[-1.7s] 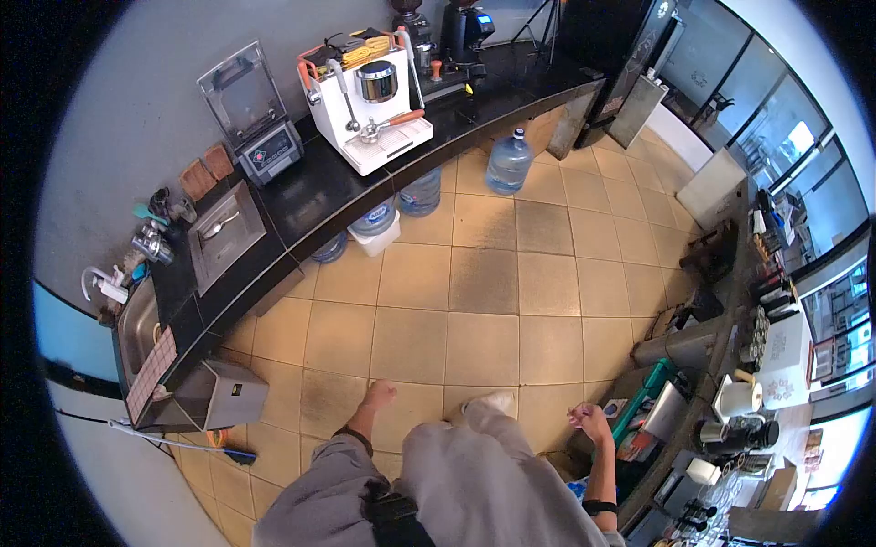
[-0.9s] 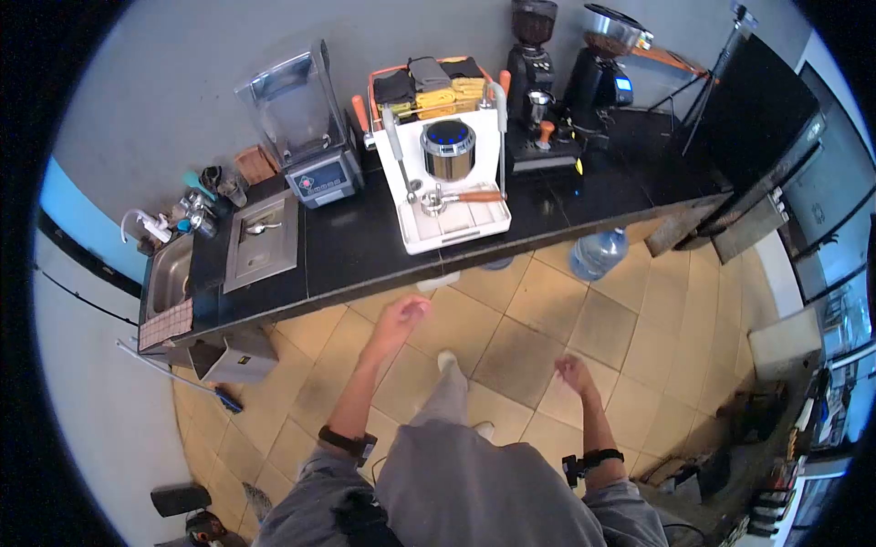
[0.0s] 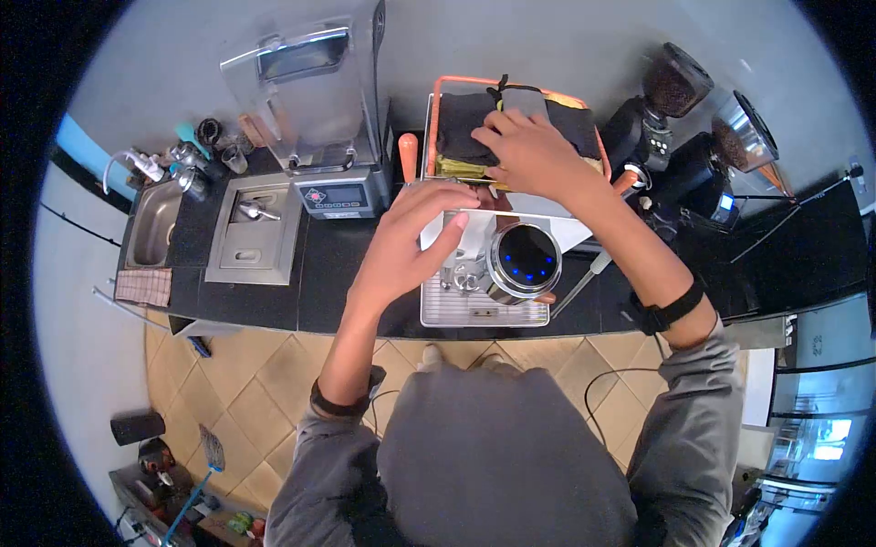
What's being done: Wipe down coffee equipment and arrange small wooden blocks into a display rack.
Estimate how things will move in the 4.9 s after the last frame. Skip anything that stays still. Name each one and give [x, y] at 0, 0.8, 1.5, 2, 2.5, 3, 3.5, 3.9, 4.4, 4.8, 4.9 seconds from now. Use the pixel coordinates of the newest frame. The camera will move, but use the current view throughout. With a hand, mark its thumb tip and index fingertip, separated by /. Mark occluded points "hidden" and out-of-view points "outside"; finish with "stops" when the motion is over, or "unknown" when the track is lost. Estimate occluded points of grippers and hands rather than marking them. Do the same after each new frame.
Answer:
black cleaning cloth: [461, 126] [462, 122] [455, 52] [425, 270] [386, 354] [441, 406] [362, 302] [383, 253] [392, 257] [384, 271] [370, 261]
left hand: [462, 219]/[474, 205] [456, 158]/[458, 140] [449, 110]/[407, 44] [418, 281]/[425, 252] [368, 321]/[375, 312] [385, 329]/[374, 302] [327, 339]/[333, 333] [313, 330]/[320, 325] [312, 329]/[320, 325] [313, 326]/[321, 323] [304, 319]/[310, 317]
right hand: [492, 168]/[483, 137] [476, 171]/[465, 135] [477, 47]/[476, 26] [423, 324]/[451, 213] [389, 362]/[392, 342] [445, 404]/[447, 393] [362, 306]/[362, 283] [376, 264]/[374, 239] [384, 268]/[393, 243] [376, 286]/[382, 258] [357, 271]/[364, 246]

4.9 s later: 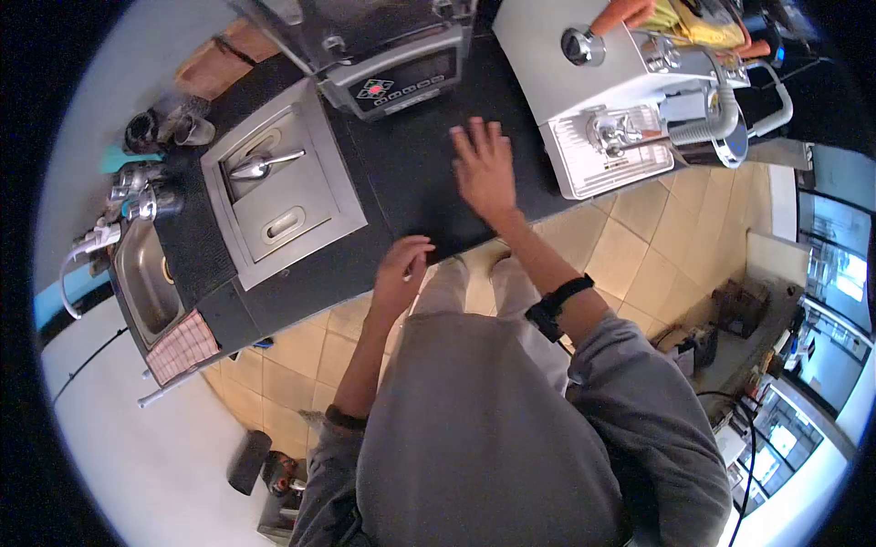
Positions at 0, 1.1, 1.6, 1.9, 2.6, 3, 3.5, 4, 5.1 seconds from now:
black cleaning cloth: [472, 145] [609, 202] [667, 167] [665, 149] [716, 122] [725, 134] [719, 82] [728, 117] hidden
yellow-handled brush: [697, 76] [697, 76] [697, 76] [697, 76] [697, 76] [697, 76] [696, 60] [710, 64] [708, 61]
left hand: [424, 257]/[432, 250] [502, 233]/[496, 199] [551, 232]/[529, 194] [540, 229]/[521, 189] [578, 232]/[557, 216] [723, 121]/[713, 116] [704, 92]/[693, 91] [714, 89]/[705, 93] [702, 92]/[699, 94]
right hand: [458, 163]/[457, 129] [593, 219]/[596, 189] [661, 187]/[669, 163] [655, 167]/[659, 143] [712, 138]/[716, 119] [724, 146]/[723, 128] [717, 91]/[717, 76] [726, 113]/[725, 97] [708, 189]/[697, 178]

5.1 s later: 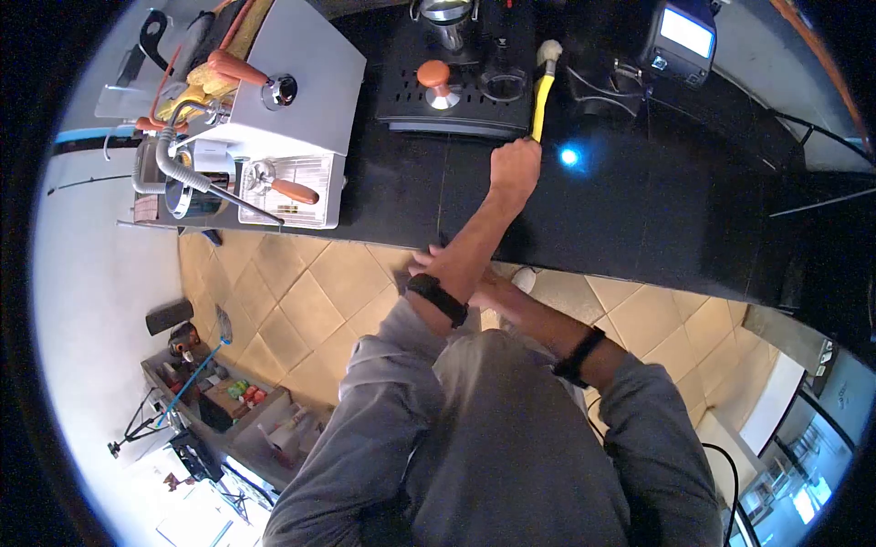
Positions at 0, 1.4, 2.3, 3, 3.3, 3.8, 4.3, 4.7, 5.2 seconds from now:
black cleaning cloth: hidden [405, 175] [265, 339] [171, 261] [169, 238] [159, 203] [161, 189] [144, 179] [128, 165]
olive-yellow folded cloth: [175, 91] [175, 91] [175, 91] [175, 91] [174, 80] [173, 79] [163, 36] [192, 27] [202, 15]
yellow-handled brush: [543, 93] [515, 132] [515, 132] [515, 132] [515, 132] [515, 132] [515, 132] [515, 132] hidden
left hand: [529, 151]/[527, 155] [374, 336]/[381, 336] [219, 346]/[222, 332] [143, 263]/[148, 257] [144, 237]/[149, 231] [135, 201]/[139, 196] [137, 190]/[140, 180] [121, 187]/[119, 172] [96, 177]/[90, 159]
right hand: [429, 290]/[416, 267] [394, 199]/[380, 186] [245, 355]/[245, 326] [137, 117]/[149, 101] [179, 113]/[177, 83] [156, 91]/[160, 82] unknown

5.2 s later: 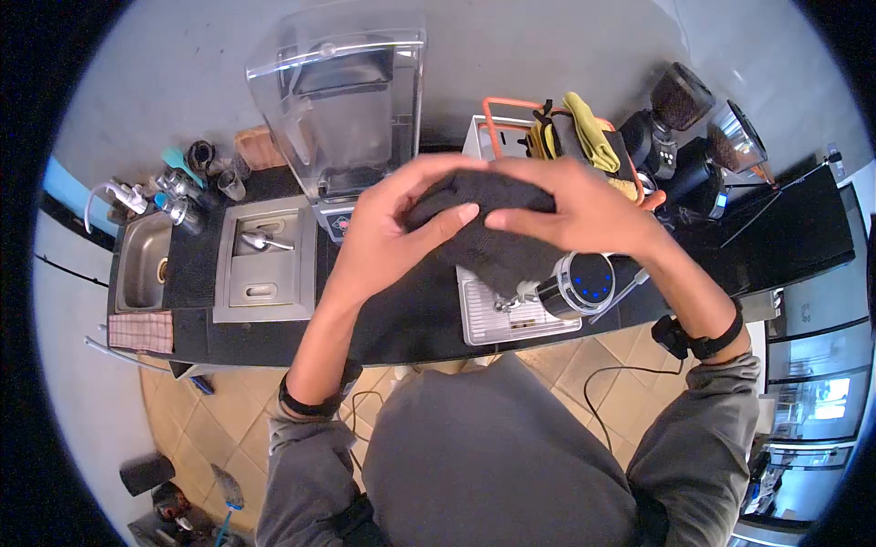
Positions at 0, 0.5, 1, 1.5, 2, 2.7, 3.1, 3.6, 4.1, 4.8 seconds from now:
black cleaning cloth: [490, 230] [534, 132] [519, 140] [515, 149] [521, 165] [525, 165] [514, 158] [498, 155] stops
olive-yellow folded cloth: [590, 131] [590, 131] [590, 131] [590, 131] [590, 131] [590, 131] [590, 131] [585, 123] [592, 85] [521, 146]
left hand: [471, 210]/[477, 160] [400, 215]/[412, 207] [377, 230]/[392, 221] [381, 233]/[396, 223] [393, 234]/[406, 226] [399, 239]/[412, 233] [399, 241]/[412, 236] [394, 244]/[407, 240] [395, 244]/[409, 241] [381, 255]/[395, 251]
right hand: [494, 232]/[478, 177] [534, 123]/[536, 115] [523, 145]/[531, 120] [532, 145]/[535, 100] [523, 159]/[508, 127] [510, 149]/[496, 122] [521, 193]/[506, 139] [584, 143]/[591, 124] [597, 108]/[607, 104] [520, 162]/[504, 128]

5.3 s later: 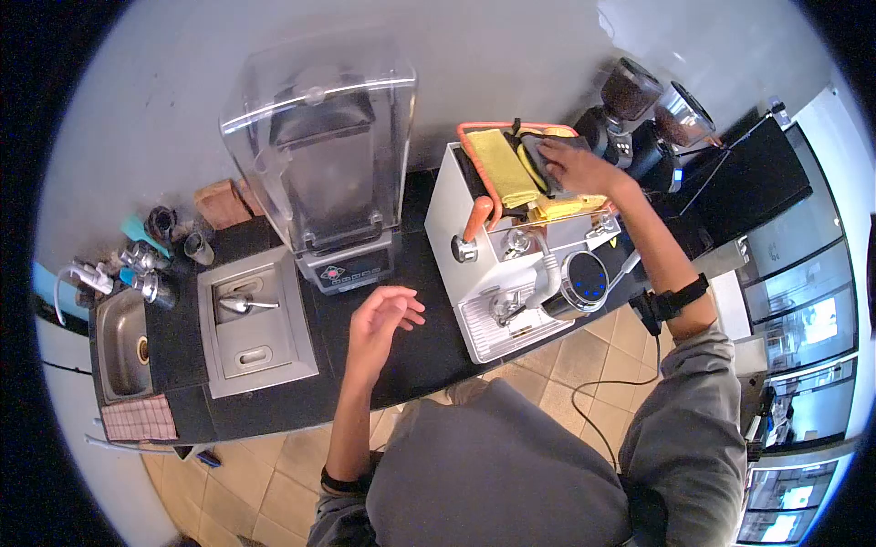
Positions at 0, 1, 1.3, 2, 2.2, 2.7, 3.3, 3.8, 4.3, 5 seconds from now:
right hand: [547, 167]/[538, 149] [577, 191]/[551, 179] [580, 211]/[559, 197] [580, 210]/[553, 193] [584, 198]/[558, 181] [530, 435]/[524, 438] [529, 487]/[530, 487] [511, 459]/[506, 461] [316, 415]/[316, 409] [259, 207]/[283, 182]

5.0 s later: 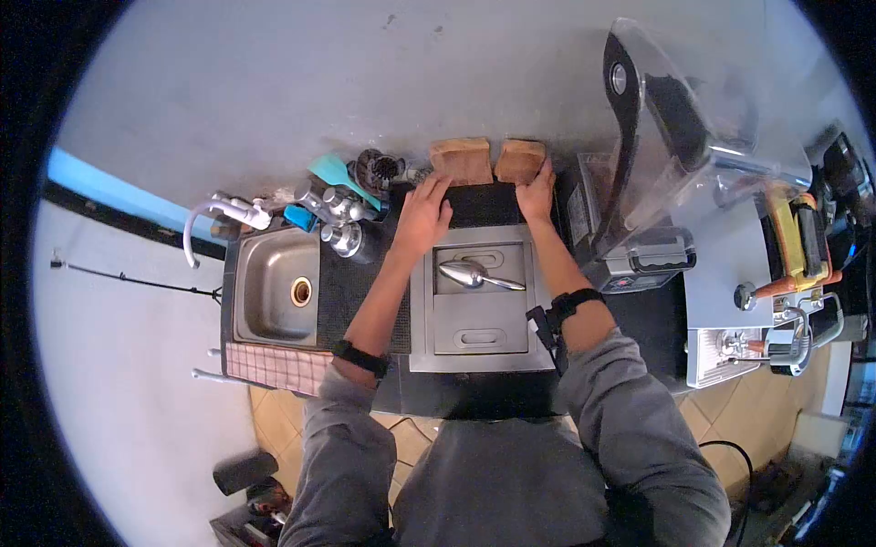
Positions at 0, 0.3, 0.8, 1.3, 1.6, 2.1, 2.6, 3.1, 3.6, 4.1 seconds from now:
left hand: [446, 209]/[450, 177] [460, 180]/[462, 148] [463, 177]/[461, 148] [460, 180]/[460, 148] [459, 182]/[462, 149] [463, 174]/[469, 146] [463, 178]/[466, 148] [460, 188]/[461, 158] [448, 187]/[455, 155] [445, 183]/[452, 153]
right hand: [516, 176]/[548, 156] [519, 165]/[538, 155] [514, 163]/[533, 154] [507, 169]/[527, 161] [508, 169]/[528, 164] [508, 169]/[525, 174] [513, 172]/[529, 163] [513, 164]/[530, 156] [510, 155]/[530, 150] [512, 155]/[529, 148]

